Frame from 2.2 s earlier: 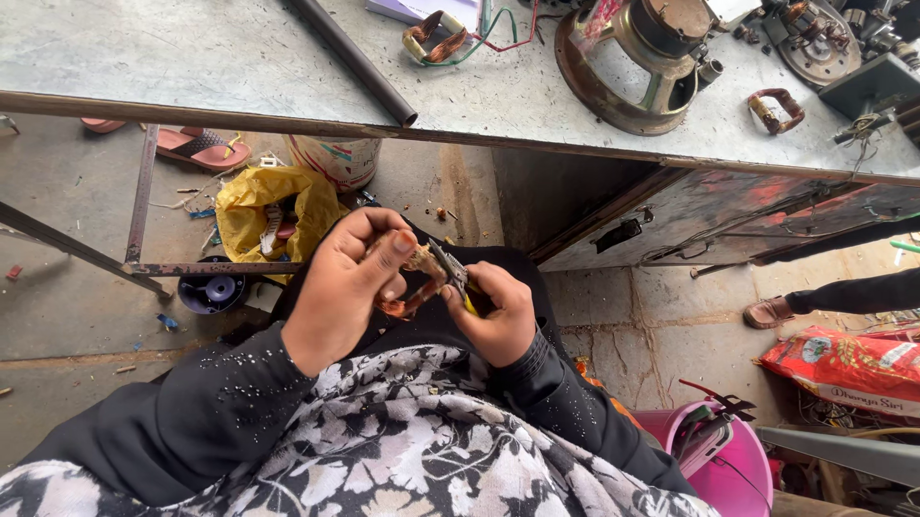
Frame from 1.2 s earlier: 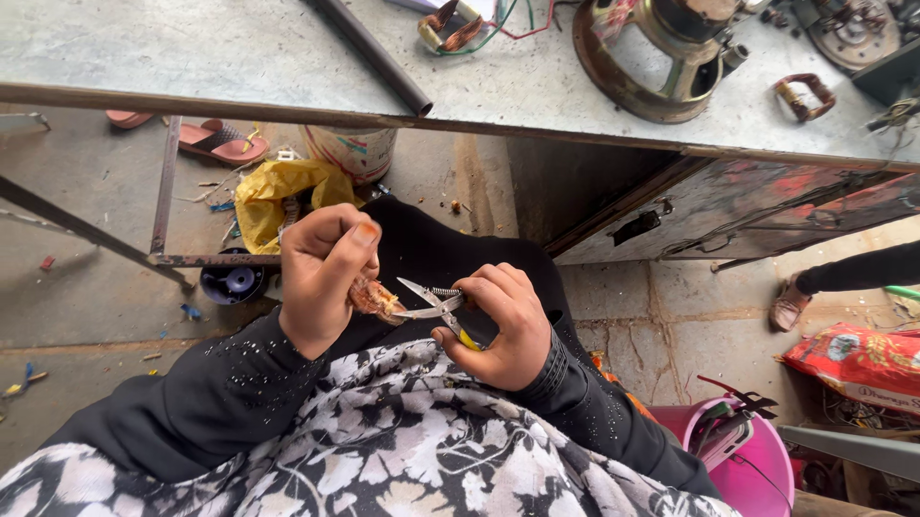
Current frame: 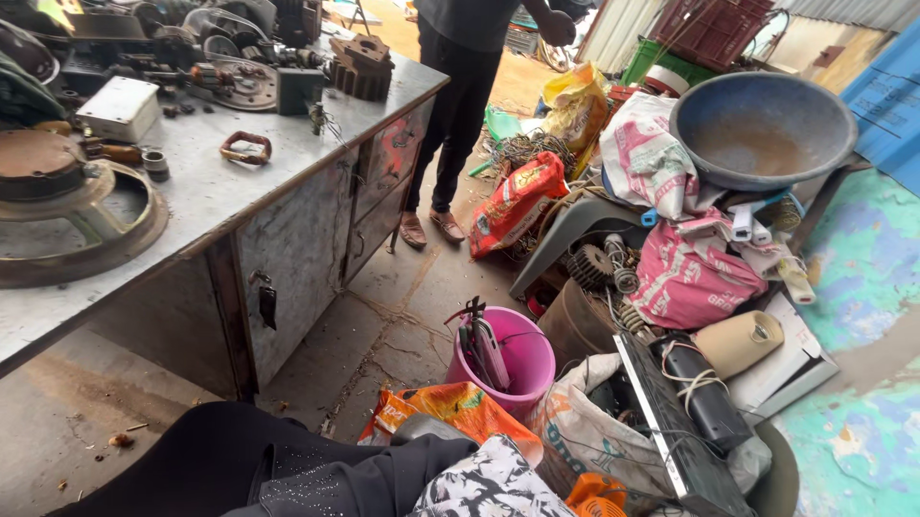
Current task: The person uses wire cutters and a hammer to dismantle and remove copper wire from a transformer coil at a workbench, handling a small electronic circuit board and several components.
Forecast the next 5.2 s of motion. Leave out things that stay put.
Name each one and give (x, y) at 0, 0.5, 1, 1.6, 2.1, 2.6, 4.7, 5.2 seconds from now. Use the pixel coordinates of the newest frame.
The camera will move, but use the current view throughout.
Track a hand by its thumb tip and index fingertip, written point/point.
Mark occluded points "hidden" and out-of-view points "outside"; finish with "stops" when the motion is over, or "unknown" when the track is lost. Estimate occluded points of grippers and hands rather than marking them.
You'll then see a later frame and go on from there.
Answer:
bare copper coil loop: hidden hidden outside outside outside outside (232, 137) (232, 137)
wire cutters with yellow and red handles: hidden hidden outside outside outside outside (212, 68) outside
small orange cylindrical component: (121, 152) (121, 152) (121, 152) hidden hidden hidden (167, 91) outside
left hand: (171, 356)/(206, 323) (127, 422)/(176, 385) outside outside outside outside outside unknown
right hand: outside/(174, 497) outside outside outside outside outside (215, 97)/(219, 79) outside

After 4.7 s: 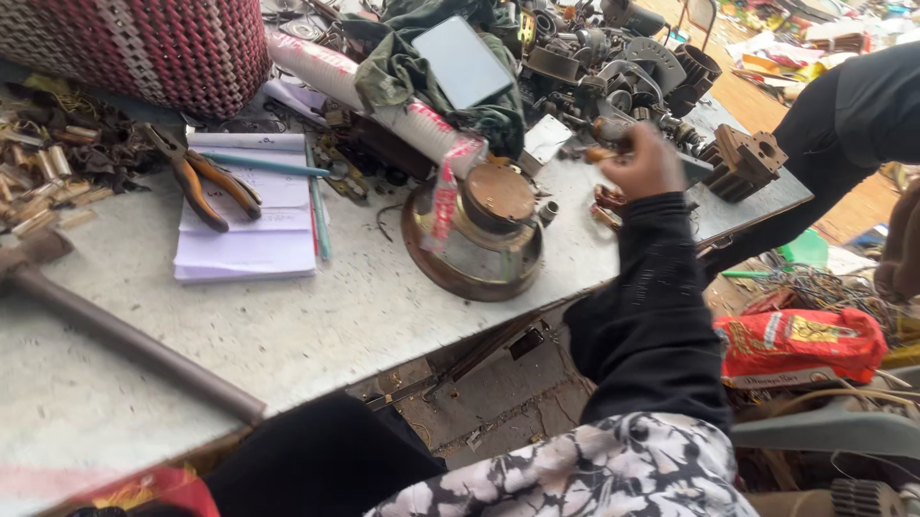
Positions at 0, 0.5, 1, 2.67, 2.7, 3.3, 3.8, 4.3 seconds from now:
wire cutters with yellow and red handles: (621, 132) (631, 1) (402, 70) (433, 117) (432, 117) (497, 123) (263, 357) outside
small orange cylindrical component: (597, 154) outside (341, 63) outside outside outside hidden hidden
dark green cloth: (431, 93) (431, 93) (431, 93) (447, 9) (444, 5) outside stops
black smartphone: (463, 62) (463, 62) (463, 62) (490, 31) (489, 30) hidden hidden hidden
white roll in red-printed plastic sleeve: (377, 98) (377, 98) (377, 98) (366, 47) (364, 45) (175, 87) stops
right hand: (607, 157)/(619, 142) (593, 2)/outside (361, 65)/(368, 45) (418, 135)/(422, 95) (420, 133)/(424, 92) (449, 121)/(488, 90) (179, 412)/(232, 366) outside

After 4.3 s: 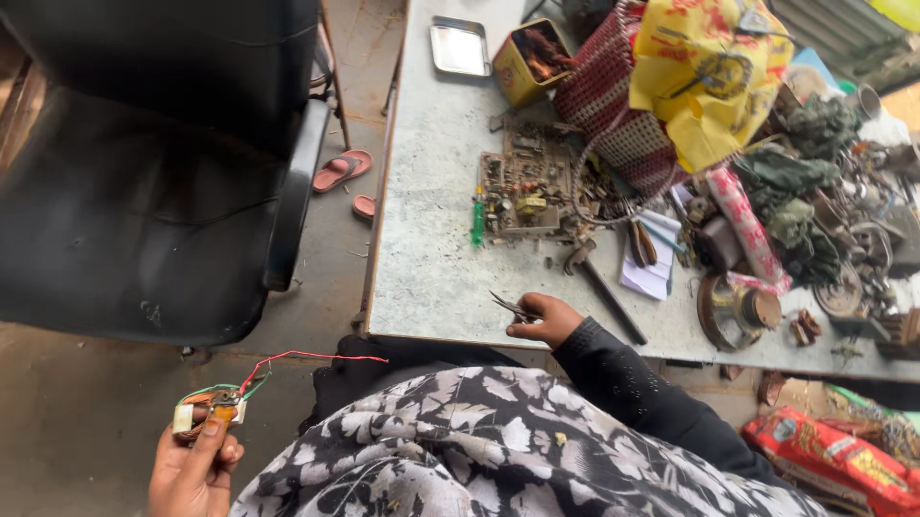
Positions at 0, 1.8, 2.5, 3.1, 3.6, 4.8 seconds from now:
wire cutters with yellow and red handles: (520, 312) (252, 166) (443, 272) (485, 273) stops
copper coil with red and green leads: (207, 412) hidden (403, 215) (447, 178) (447, 178) (444, 200)
small orange cylindrical component: (223, 411) hidden hidden (459, 224) stops
black office chair: (144, 201) (33, 108) (101, 56) (213, 80) (235, 76) hidden
left hand: (215, 425)/(208, 412) (1, 298)/(8, 285) (369, 245)/(409, 220) (255, 183)/(297, 161) (334, 174)/(353, 163) (428, 195)/(444, 197)
right hand: (510, 333)/(520, 323) (242, 186)/(273, 179) (418, 271)/(459, 274) (433, 272)/(471, 272) (447, 278)/(474, 278) (419, 264)/(450, 280)

